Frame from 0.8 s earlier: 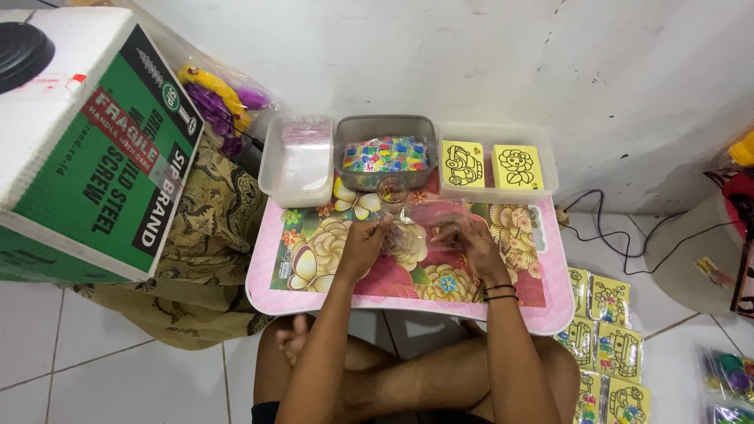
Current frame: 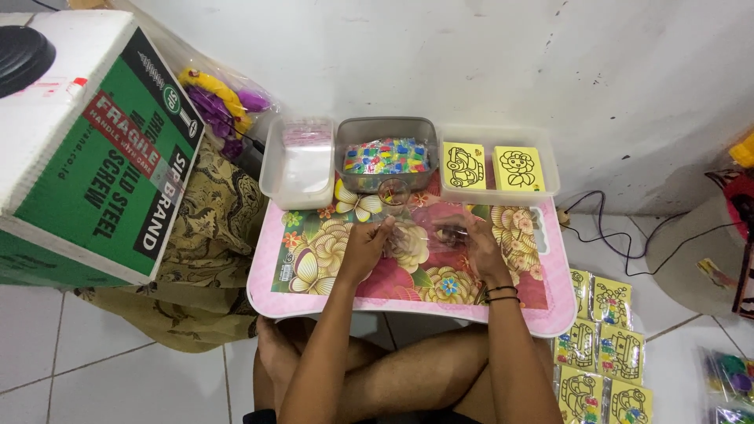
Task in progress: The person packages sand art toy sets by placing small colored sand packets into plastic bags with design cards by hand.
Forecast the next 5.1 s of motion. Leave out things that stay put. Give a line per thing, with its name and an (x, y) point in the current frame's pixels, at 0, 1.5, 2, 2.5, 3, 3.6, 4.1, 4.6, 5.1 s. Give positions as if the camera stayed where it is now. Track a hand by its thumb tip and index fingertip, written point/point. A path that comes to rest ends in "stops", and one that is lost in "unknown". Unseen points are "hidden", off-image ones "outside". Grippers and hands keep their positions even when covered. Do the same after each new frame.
yellow car design card: (464, 166) (464, 166) (464, 166) (468, 161) (471, 151) (499, 213) (495, 217) (486, 219) (471, 220)
left hand: (392, 220)/(394, 252) (386, 221)/(402, 240) (392, 218)/(405, 245) (388, 220)/(405, 240) (390, 217)/(402, 242) (388, 222)/(402, 242) (395, 221)/(394, 255) (393, 222)/(400, 249) (407, 236)/(397, 259)
right hand: (473, 212)/(435, 220) (519, 168)/(517, 167) (476, 179)/(488, 181) (474, 177)/(489, 175) (482, 163)/(486, 161) (492, 217)/(533, 203) (498, 220)/(528, 215) (491, 224)/(521, 214) (476, 226)/(502, 209)

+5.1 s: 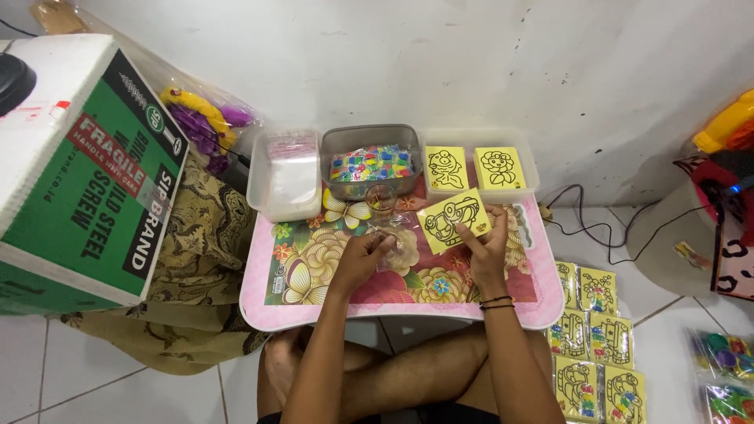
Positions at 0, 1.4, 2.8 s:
clear plastic bag: (406, 231) (385, 236) (390, 233)
yellow car design card: (454, 220) (407, 230) (426, 230)
left hand: (392, 239)/(384, 262) (390, 243)/(383, 229) (388, 243)/(384, 225)
right hand: (459, 225)/(484, 208) (443, 232)/(442, 225) (446, 239)/(453, 235)

